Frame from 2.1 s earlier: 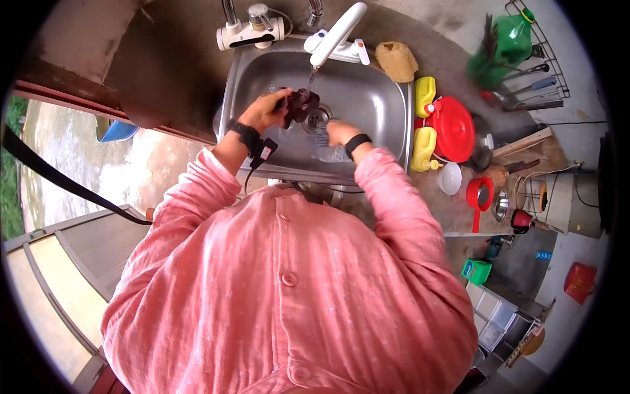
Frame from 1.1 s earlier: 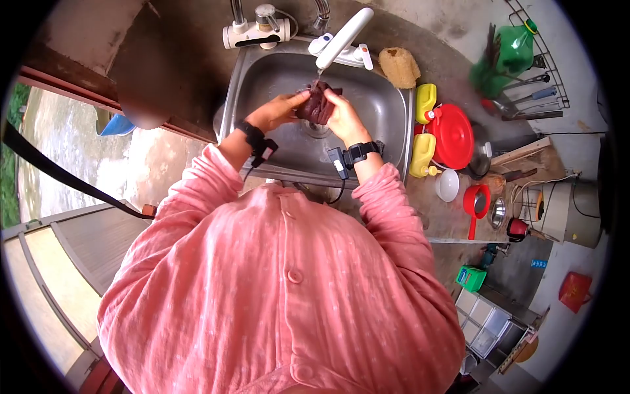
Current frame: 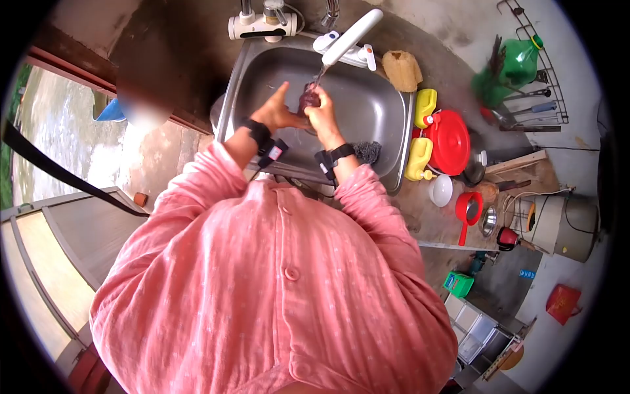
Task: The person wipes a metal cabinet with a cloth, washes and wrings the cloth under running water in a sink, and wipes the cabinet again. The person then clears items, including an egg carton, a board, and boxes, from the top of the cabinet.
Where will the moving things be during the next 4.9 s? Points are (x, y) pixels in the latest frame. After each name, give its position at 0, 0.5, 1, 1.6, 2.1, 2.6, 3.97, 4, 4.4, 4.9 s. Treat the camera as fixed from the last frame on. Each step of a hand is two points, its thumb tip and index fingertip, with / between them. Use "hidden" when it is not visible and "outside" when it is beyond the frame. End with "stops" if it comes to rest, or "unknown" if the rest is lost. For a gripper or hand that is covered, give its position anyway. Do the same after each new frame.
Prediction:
maroon cloth: (309, 99) (316, 91) (309, 109) (312, 110) (315, 109) (340, 117) (309, 108) (309, 108) (303, 110) (313, 109)
left hand: (292, 87)/(295, 100) (304, 90)/(319, 92) (305, 90)/(318, 97) (307, 92)/(324, 98) (328, 115)/(330, 114) (347, 117)/(352, 123) (295, 93)/(297, 103) (294, 91)/(296, 101) (302, 79)/(304, 84) (300, 100)/(300, 105)
right hand: (309, 107)/(312, 92) (313, 94)/(321, 89) (306, 92)/(302, 92) (310, 97)/(308, 89) (345, 100)/(343, 89) (342, 105)/(337, 105) (326, 109)/(317, 109) (327, 110)/(318, 110) (308, 118)/(306, 103) (341, 81)/(333, 89)

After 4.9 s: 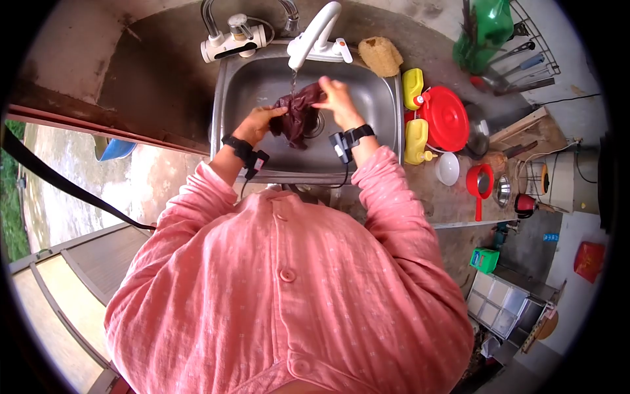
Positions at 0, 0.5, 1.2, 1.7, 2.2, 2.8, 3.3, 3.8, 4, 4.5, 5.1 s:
maroon cloth: (298, 113) (285, 110) (292, 109) (295, 114) (300, 123) (328, 124) (325, 106) (334, 127) (337, 136) (345, 157) (422, 337)
left hand: (283, 107)/(285, 111) (281, 98)/(284, 89) (282, 90)/(300, 95) (292, 101)/(296, 105) (307, 116)/(311, 116) (332, 133)/(339, 135) (336, 125)/(337, 131) (317, 130)/(313, 136) (322, 135)/(324, 139) (343, 185)/(343, 180) (436, 329)/(433, 325)
right hand: (319, 80)/(313, 90) (291, 121)/(298, 100) (302, 93)/(303, 91) (309, 60)/(291, 51) (307, 104)/(297, 103) (336, 110)/(316, 105) (313, 110)/(316, 109) (304, 117)/(305, 115) (307, 117)/(307, 119) (335, 156)/(349, 147) (424, 345)/(423, 341)

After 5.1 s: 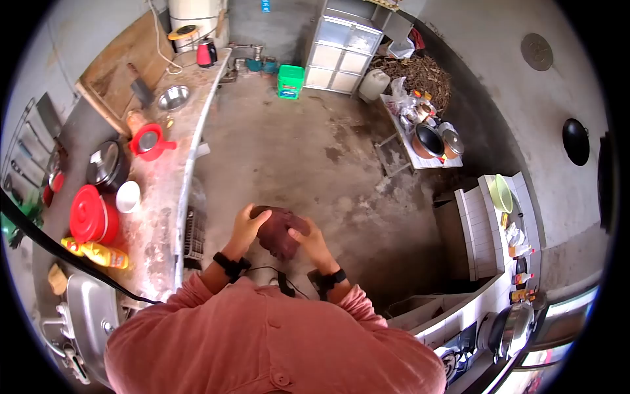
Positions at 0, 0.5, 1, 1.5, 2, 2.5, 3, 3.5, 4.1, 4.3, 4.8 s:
maroon cloth: (279, 231) (315, 133) (335, 93) (358, 35) (357, 35) (360, 25) (349, 19) (344, 21) (326, 15) (319, 11) (336, 28)
perforated metal cabinet door: hidden hidden (321, 8) (321, 8) (321, 8) (341, 7) stops
left hand: (264, 212)/(263, 213) (312, 115)/(319, 112) (358, 86)/(364, 86) (319, 29)/(320, 31) (329, 1)/outside (343, 3)/(344, 1) (323, 0)/(321, 1) (325, 0)/(322, 1) outside/(319, 1) outside/(319, 1) outside/(318, 0)
right hand: (289, 228)/(292, 222) (328, 158)/(329, 151) (339, 99)/(338, 95) (358, 33)/(356, 33) (357, 34)/(357, 33) (358, 23)/(358, 23) (333, 15)/(334, 17) (332, 17)/(336, 17) (320, 12)/(321, 10) (314, 12)/(315, 11) (332, 26)/(335, 24)

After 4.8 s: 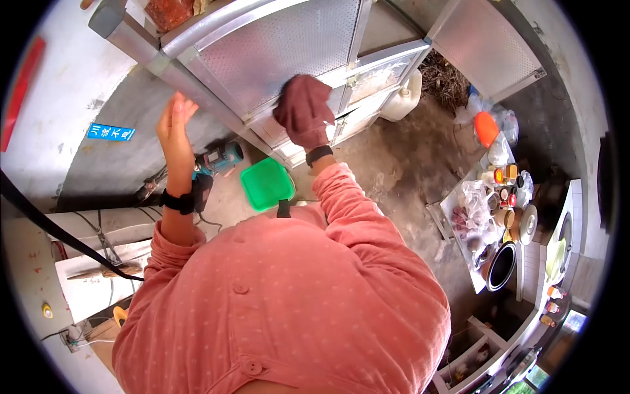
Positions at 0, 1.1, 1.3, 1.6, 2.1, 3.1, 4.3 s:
maroon cloth: (304, 110) (380, 92) (418, 79) (388, 35) (368, 12) (253, 90) hidden
perforated metal cabinet door: (281, 54) (281, 54) (277, 58) (334, 168) (214, 161) stops
left hand: (174, 103)/(182, 92) (381, 58)/(382, 51) (369, 75)/(366, 69) (390, 179)/(390, 155) (297, 154)/(265, 147) (301, 130)/(258, 120) unknown
right hand: (289, 112)/(292, 98) (382, 85)/(394, 65) (424, 52)/(428, 48) (395, 42)/(394, 35) (361, 15)/(357, 12) (251, 126)/(247, 128) unknown

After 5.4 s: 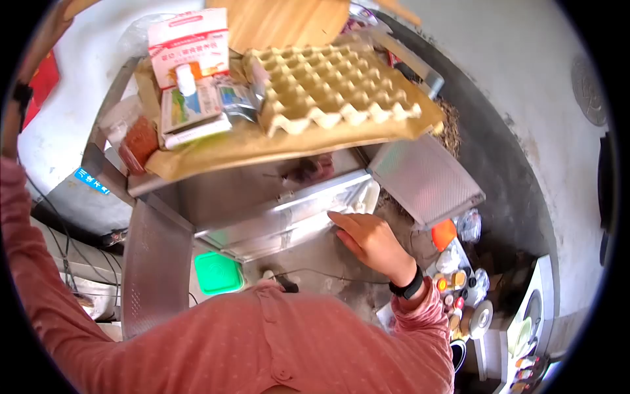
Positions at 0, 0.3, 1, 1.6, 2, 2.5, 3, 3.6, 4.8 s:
long wooden rolling pin: (394, 10) (439, 197) (428, 312) (447, 336) (447, 327) (444, 324) (443, 324) (445, 320) hidden
right hand: (347, 234)/(338, 215) (354, 297)/(355, 269) (436, 330)/(442, 330) (430, 363)/(442, 359) (433, 356)/(440, 354) (431, 351)/(437, 353) (429, 353)/(432, 356) (425, 358)/(427, 361) (398, 143)/(402, 130)

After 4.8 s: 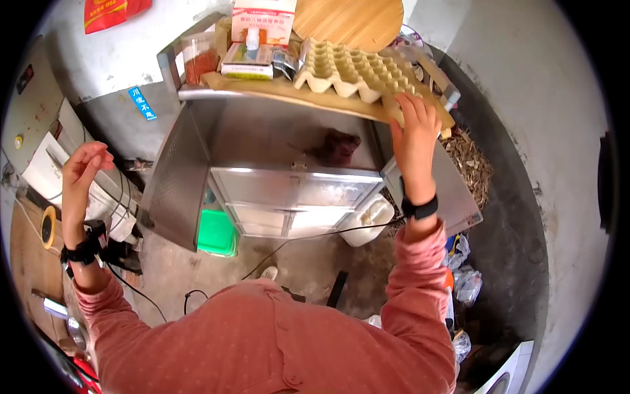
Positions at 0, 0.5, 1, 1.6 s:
cardboard egg tray: (356, 73) (396, 69) (534, 102) (463, 143)
left hand: (98, 158)/(103, 149) (116, 100)/(121, 99) (134, 77)/(139, 76) (139, 45)/(138, 45)
right hand: (399, 121)/(403, 107) (468, 105)/(475, 91) (578, 181)/(581, 168) (505, 86)/(503, 68)

